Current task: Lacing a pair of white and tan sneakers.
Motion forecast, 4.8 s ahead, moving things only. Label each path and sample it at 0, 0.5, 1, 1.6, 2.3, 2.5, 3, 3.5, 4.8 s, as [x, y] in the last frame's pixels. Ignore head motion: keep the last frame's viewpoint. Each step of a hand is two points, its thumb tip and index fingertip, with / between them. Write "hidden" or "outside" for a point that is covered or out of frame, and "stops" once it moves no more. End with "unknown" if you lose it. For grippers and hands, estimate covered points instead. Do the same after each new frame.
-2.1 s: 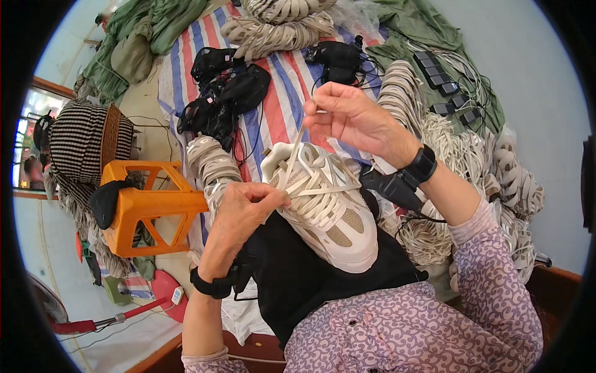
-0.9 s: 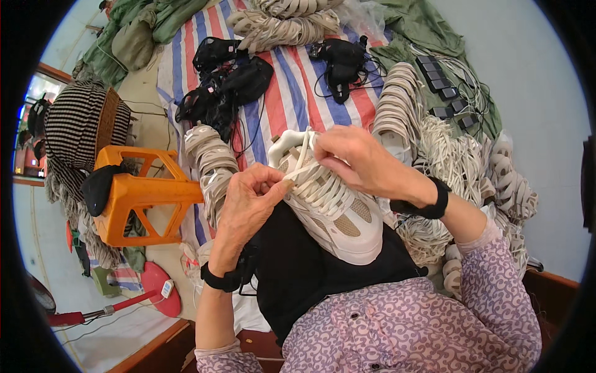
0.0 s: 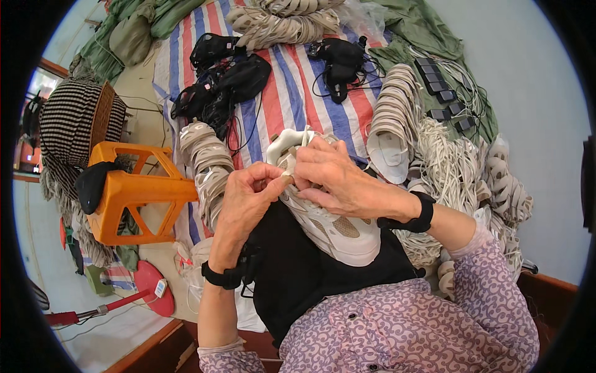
white and tan sneaker upper: [329, 207] [330, 200] [335, 198] [333, 199] [333, 196] [331, 196] [329, 198] [328, 196] [337, 195]
flat white shoelace: [292, 173] [316, 178] [318, 178] [316, 183] [317, 179] [313, 180] [304, 181] [305, 179] [321, 185]
left hand: [287, 179]/[286, 181] [287, 170]/[289, 166] [300, 163]/[304, 155] [313, 162]/[314, 159] [305, 161]/[301, 161] [272, 152]/[272, 154] [194, 189]/[194, 190] [165, 228]/[167, 228] [300, 182]/[298, 182]
right hand: [307, 198]/[313, 187] [339, 147]/[338, 145] [340, 157]/[334, 152] [331, 171]/[330, 165] [337, 153]/[335, 152] [334, 155]/[330, 150] [320, 167]/[330, 158] [320, 157]/[325, 156] [325, 167]/[325, 165]

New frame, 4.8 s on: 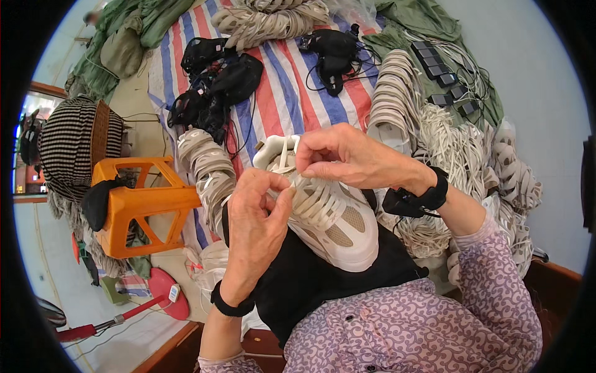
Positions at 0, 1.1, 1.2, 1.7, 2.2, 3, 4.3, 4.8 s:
white and tan sneaker upper: [326, 205] [326, 205] [326, 205] [326, 205] [321, 206] [274, 192] [319, 205] [319, 205]
white and tan sneaker upper: hidden hidden hidden hidden hidden [348, 223] [375, 251] [375, 253]
flat white shoelace: [309, 194] [306, 196] [302, 193] [304, 193] [300, 192] [245, 181] [308, 220] [301, 212]
left hand: [287, 192]/[286, 192] [289, 206]/[288, 197] [266, 200]/[265, 184] [281, 202]/[280, 200] [257, 181]/[256, 176] [224, 161]/[235, 154] [367, 349]/[399, 335] [255, 151]/[254, 135]
right hand: [311, 176]/[312, 173] [322, 186]/[322, 183] [323, 171]/[320, 169] [324, 166]/[314, 165] [339, 162]/[331, 161] [363, 204]/[354, 184] stops

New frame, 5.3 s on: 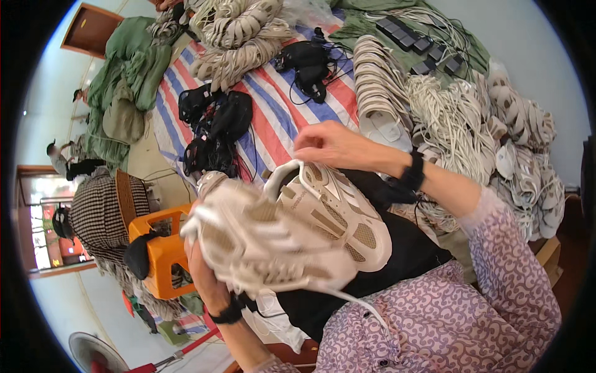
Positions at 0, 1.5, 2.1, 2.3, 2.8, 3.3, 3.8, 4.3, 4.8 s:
white and tan sneaker upper: [337, 213] [304, 199] [313, 226] [314, 222] [314, 221] [322, 220] [319, 219] [317, 219] [312, 214]
left hand: [200, 242]/[204, 223] [255, 188]/[269, 177] [251, 191]/[275, 182] [257, 193]/[273, 179] [257, 194]/[248, 173] [267, 206]/[265, 202] [271, 211]/[261, 194] [271, 215]/[262, 195] [260, 233]/[257, 219]
right hand: [301, 156]/[303, 156] [262, 133]/[267, 138] [269, 169]/[274, 159] [276, 165]/[283, 170] [284, 162]/[288, 168] [295, 157]/[297, 168] [295, 156]/[296, 167] [294, 155]/[293, 165] [385, 174]/[383, 179]

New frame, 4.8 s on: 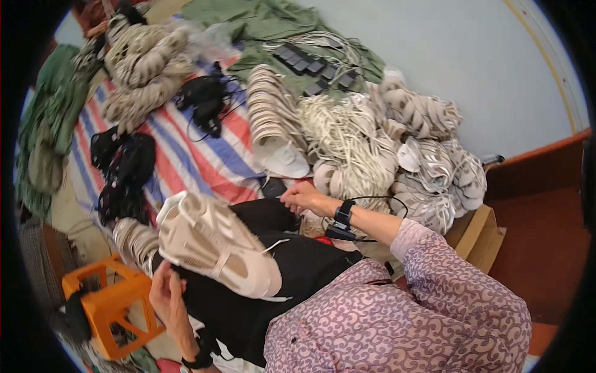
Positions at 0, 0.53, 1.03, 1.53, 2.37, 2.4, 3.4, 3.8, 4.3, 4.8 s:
flat white shoelace: hidden hidden [288, 182] [220, 272] [255, 266] [254, 264] [211, 308] [226, 279] [244, 261] [223, 273]
left hand: [172, 272]/[166, 258] [167, 273]/[167, 266] [221, 286]/[204, 254] [180, 344]/[189, 346] outside outside [219, 322]/[216, 324] [154, 331]/[164, 339] [156, 330]/[161, 329] [206, 317]/[204, 303]
right hand: [283, 196]/[283, 201] [344, 156]/[348, 158] [282, 250]/[287, 257] [282, 230]/[275, 241] [358, 76]/[343, 58] [362, 74]/[347, 56] [210, 298]/[215, 297] [329, 165]/[337, 164] [368, 156]/[371, 155] [238, 241]/[236, 245]

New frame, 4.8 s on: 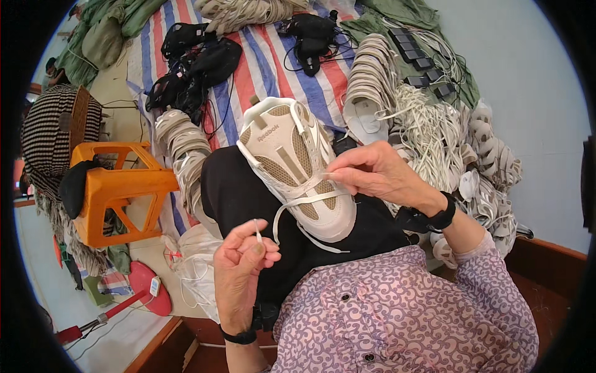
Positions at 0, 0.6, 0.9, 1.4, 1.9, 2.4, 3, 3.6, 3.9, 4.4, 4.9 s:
flat white shoelace: [303, 200] [306, 199] [304, 199] [302, 202] [299, 203] [293, 206] [290, 207] [290, 208] [288, 210] [276, 217] [261, 213]
left hand: [254, 241]/[257, 225] [259, 228]/[269, 231] [259, 227]/[269, 231] [259, 225]/[269, 229] [256, 227]/[268, 231] [255, 225]/[266, 229] [251, 225]/[263, 229] [253, 228]/[265, 231] [252, 227]/[264, 229] [258, 222]/[267, 208] [258, 209]/[268, 195]
right hand: [337, 174]/[329, 177] [325, 172]/[319, 166] [323, 171]/[322, 167] [315, 178]/[314, 175] [317, 173]/[311, 170] [310, 181]/[302, 179] [306, 179]/[296, 179] [306, 184]/[300, 182] [301, 182]/[294, 178] [310, 205]/[295, 195] [268, 206]/[265, 200]

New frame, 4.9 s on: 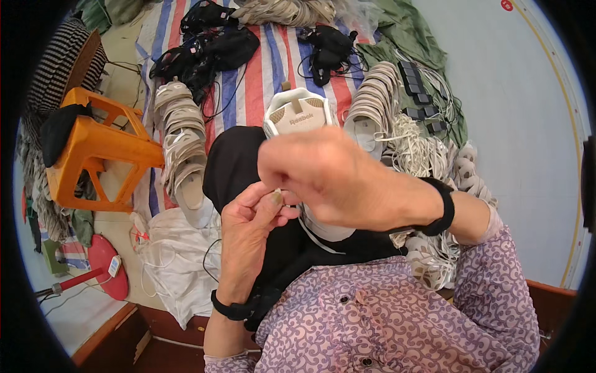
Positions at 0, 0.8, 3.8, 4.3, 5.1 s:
flat white shoelace: [282, 194] [320, 188] [120, 348] [109, 277] [285, 157]
left hand: [275, 191]/[285, 180] [272, 152]/[290, 153] unknown
right hand: [297, 186]/[299, 178] [325, 146]/[325, 142] [289, 251]/[256, 222] [247, 205]/[259, 198] [449, 143]/[442, 138]

